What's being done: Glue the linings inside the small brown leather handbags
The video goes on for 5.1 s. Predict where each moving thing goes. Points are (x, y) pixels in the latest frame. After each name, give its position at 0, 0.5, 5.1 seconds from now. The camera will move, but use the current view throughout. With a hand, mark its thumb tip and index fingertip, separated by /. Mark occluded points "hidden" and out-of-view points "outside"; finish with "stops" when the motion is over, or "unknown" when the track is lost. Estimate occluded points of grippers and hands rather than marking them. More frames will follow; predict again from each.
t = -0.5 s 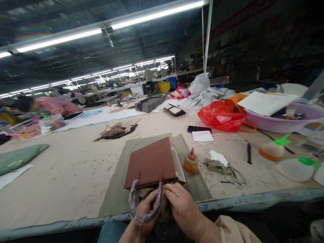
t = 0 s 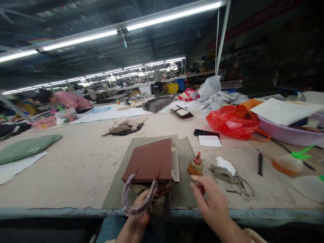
small brown leather handbag: (150, 167) (144, 166) (147, 178)
glue squeeze bottle with red nozzle: (196, 167) (196, 167) (203, 190)
left hand: (157, 189)/(156, 190) (148, 192)/(145, 181) (143, 210)/(147, 210)
right hand: (194, 187)/(191, 178) (193, 174)/(200, 160) (208, 190)/(209, 185)

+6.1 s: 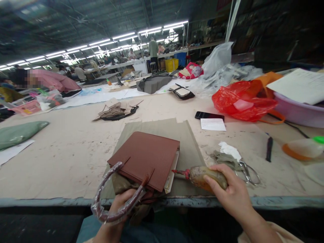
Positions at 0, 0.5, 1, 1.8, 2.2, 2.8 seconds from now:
small brown leather handbag: (145, 165) (143, 165) (143, 164) (143, 165) (143, 166) (129, 189)
glue squeeze bottle with red nozzle: (205, 178) (205, 176) (204, 180) (202, 171) (202, 172) (198, 184)
left hand: (136, 199)/(143, 196) (132, 203)/(141, 198) (136, 198)/(140, 195) (132, 203)/(141, 196) (132, 197)/(138, 195) (106, 225)/(111, 199)
right hand: (207, 176)/(210, 172) (207, 172)/(209, 170) (206, 173)/(207, 171) (203, 165)/(206, 163) (203, 165)/(205, 163) (199, 179)/(201, 174)

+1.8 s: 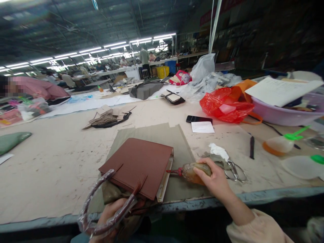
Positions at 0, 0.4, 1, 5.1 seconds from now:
small brown leather handbag: (137, 171) (137, 172) (122, 198) hidden
glue squeeze bottle with red nozzle: (194, 173) (194, 174) (191, 186) (191, 201)
left hand: (126, 213)/(135, 205) (125, 207)/(132, 204) (97, 241)/(103, 212) unknown
right hand: (195, 167)/(197, 165) (195, 167)/(196, 165) (192, 181)/(193, 176) (191, 206)/(190, 200)

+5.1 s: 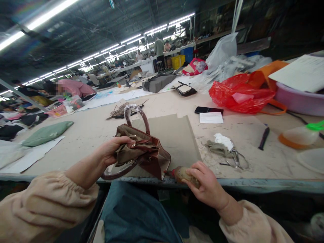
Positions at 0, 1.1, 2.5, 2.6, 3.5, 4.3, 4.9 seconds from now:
glue squeeze bottle with red nozzle: (186, 176) (187, 172) (187, 168) (188, 166) (187, 167) (190, 159) (188, 163)
right hand: (186, 180)/(185, 175) (188, 173)/(189, 171) (188, 169)/(188, 166) (189, 169)/(188, 165) (188, 171)/(185, 170) (191, 161)/(193, 157) (193, 167)/(187, 164)

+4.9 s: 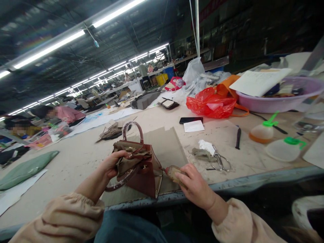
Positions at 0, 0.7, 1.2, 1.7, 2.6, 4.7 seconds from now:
glue squeeze bottle with red nozzle: (176, 175) (176, 175) (177, 174) (178, 173) (178, 173) (179, 163)
right hand: (181, 178)/(175, 176) (178, 178)/(174, 179) (178, 176)/(177, 174) (178, 175)/(178, 171) (177, 176)/(177, 174) (182, 166)/(180, 163)

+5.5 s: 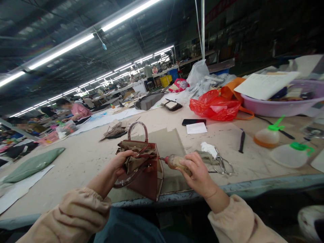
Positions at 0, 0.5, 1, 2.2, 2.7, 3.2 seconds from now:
glue squeeze bottle with red nozzle: (179, 163) (176, 161) (178, 159) (178, 158) (179, 161) (181, 156)
right hand: (181, 167)/(178, 163) (180, 165)/(176, 160) (182, 164)/(179, 160) (183, 163)/(180, 159) (183, 166)/(179, 162) (183, 155)/(186, 153)

